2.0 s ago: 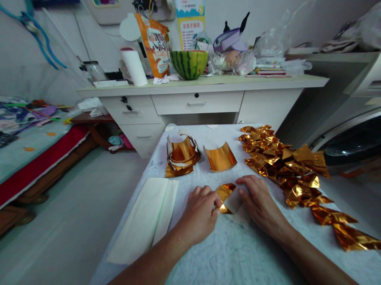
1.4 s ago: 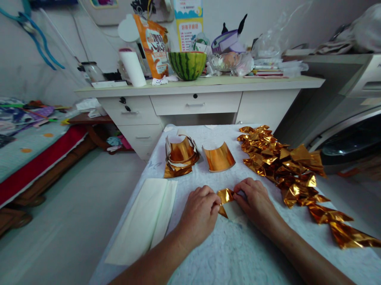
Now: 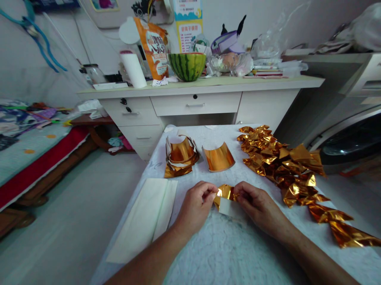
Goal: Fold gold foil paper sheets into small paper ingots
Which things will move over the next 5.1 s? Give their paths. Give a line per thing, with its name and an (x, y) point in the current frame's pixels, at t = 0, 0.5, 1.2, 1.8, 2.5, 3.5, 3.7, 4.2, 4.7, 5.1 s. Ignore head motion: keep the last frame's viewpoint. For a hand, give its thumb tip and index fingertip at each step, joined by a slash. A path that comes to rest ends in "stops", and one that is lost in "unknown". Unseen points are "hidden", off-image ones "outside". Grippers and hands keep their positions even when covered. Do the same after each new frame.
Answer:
left hand: (213, 195)/(218, 195) (211, 193)/(219, 193) (216, 201)/(222, 203) (221, 223)/(221, 213) (221, 212)/(222, 215) (219, 211)/(222, 215) (219, 209)/(221, 214) (222, 214)/(221, 215) (219, 212)/(221, 216) (219, 211)/(221, 215)
right hand: (237, 196)/(236, 201) (235, 203)/(230, 206) (242, 224)/(231, 217) (235, 218)/(232, 222) (232, 211)/(233, 212) (233, 209)/(230, 209) stops

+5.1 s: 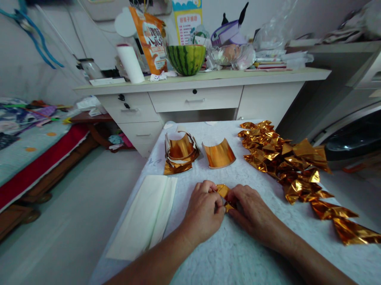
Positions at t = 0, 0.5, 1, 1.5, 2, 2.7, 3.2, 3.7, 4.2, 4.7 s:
left hand: (219, 208)/(222, 212) (219, 208)/(221, 210) (219, 209)/(221, 208) (218, 209)/(222, 208) (217, 209)/(221, 208) (207, 213)/(222, 199) (210, 200)/(219, 197) (219, 202)/(220, 205) (218, 204)/(219, 208) (219, 201)/(219, 204)
right hand: (232, 207)/(231, 206) (231, 207)/(230, 206) (230, 206)/(229, 204) (232, 206)/(225, 197) (241, 211)/(231, 205) (229, 210)/(227, 213) (235, 203)/(233, 206) (237, 201)/(232, 205) (239, 200)/(234, 206) (238, 197)/(236, 205)

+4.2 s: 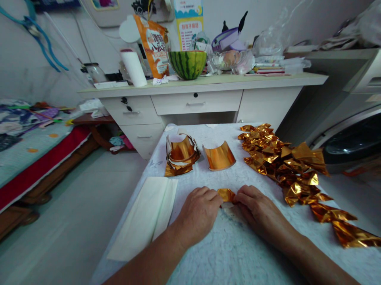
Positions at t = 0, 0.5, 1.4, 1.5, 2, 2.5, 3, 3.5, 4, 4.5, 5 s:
left hand: (219, 206)/(219, 210) (219, 203)/(220, 206) (217, 198)/(212, 203) (216, 198)/(213, 201) (215, 199)/(214, 199) (218, 197)/(219, 194) (216, 200)/(219, 198) (215, 201)/(217, 196) (217, 202)/(218, 203) (210, 201)/(217, 202) (213, 201)/(217, 202)
right hand: (239, 203)/(234, 208) (238, 200)/(236, 207) (238, 195)/(237, 200) (238, 196)/(237, 199) (238, 196)/(235, 199) (239, 195)/(238, 202) (241, 195)/(234, 198) (242, 198)/(238, 201) (242, 201)/(235, 203) (222, 199)/(232, 199) (223, 199)/(232, 198)

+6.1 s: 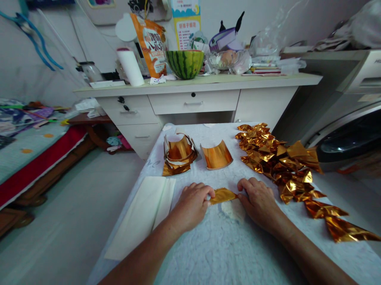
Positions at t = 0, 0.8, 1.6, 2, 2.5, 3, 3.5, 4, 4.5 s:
left hand: (205, 202)/(214, 200) (211, 201)/(214, 201) (202, 203)/(210, 200) (212, 201)/(213, 202) (210, 202)/(212, 202) (212, 204)/(215, 198) (213, 203)/(215, 199) (214, 199)/(216, 200) (215, 198)/(218, 202)
right hand: (242, 194)/(238, 192) (227, 199)/(221, 201) (224, 198)/(222, 200) (226, 199)/(223, 199) (241, 194)/(238, 194) (233, 198)/(234, 198) (237, 200)/(234, 198) (235, 200)/(235, 200) (235, 196)/(235, 198)

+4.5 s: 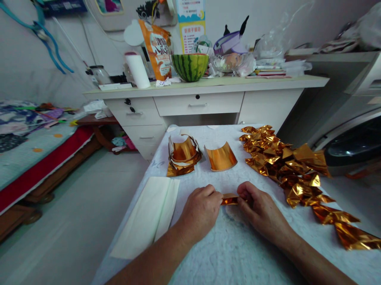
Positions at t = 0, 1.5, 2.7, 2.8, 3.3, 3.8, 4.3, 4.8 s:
folded gold foil paper ingot: (230, 199) (235, 201) (235, 202) (235, 203) (235, 205) (236, 198) (233, 196) (231, 197)
left hand: (219, 200)/(222, 204) (224, 200)/(225, 196) (224, 199)/(220, 198) (224, 201)/(221, 199) (228, 203)/(220, 201) (222, 205)/(228, 208) (227, 206)/(226, 195) (220, 198)/(223, 196)
right hand: (239, 198)/(239, 200) (252, 196)/(250, 198) (250, 205)/(248, 206) (250, 204)/(248, 204) (248, 207)/(251, 210) (247, 195)/(244, 194) (241, 194)/(244, 197) (239, 197)/(242, 201)

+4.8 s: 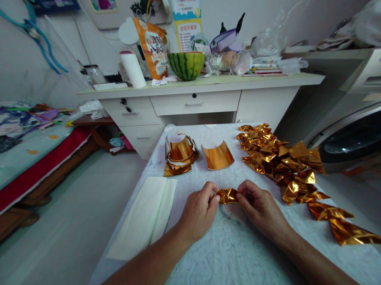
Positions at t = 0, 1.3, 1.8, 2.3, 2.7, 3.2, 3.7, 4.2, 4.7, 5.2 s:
curled gold foil paper sheet: (218, 157) (218, 157) (218, 157) (218, 157) (218, 157) (218, 157) (217, 156) (218, 157) (221, 162) (230, 170)
left hand: (217, 197)/(220, 195) (219, 203)/(223, 189) (218, 204)/(223, 190) (218, 204)/(222, 191) (218, 202)/(224, 197) (218, 203)/(224, 203) (218, 203)/(224, 204) (218, 204)/(223, 204) (218, 203)/(224, 204) (215, 193)/(209, 188)

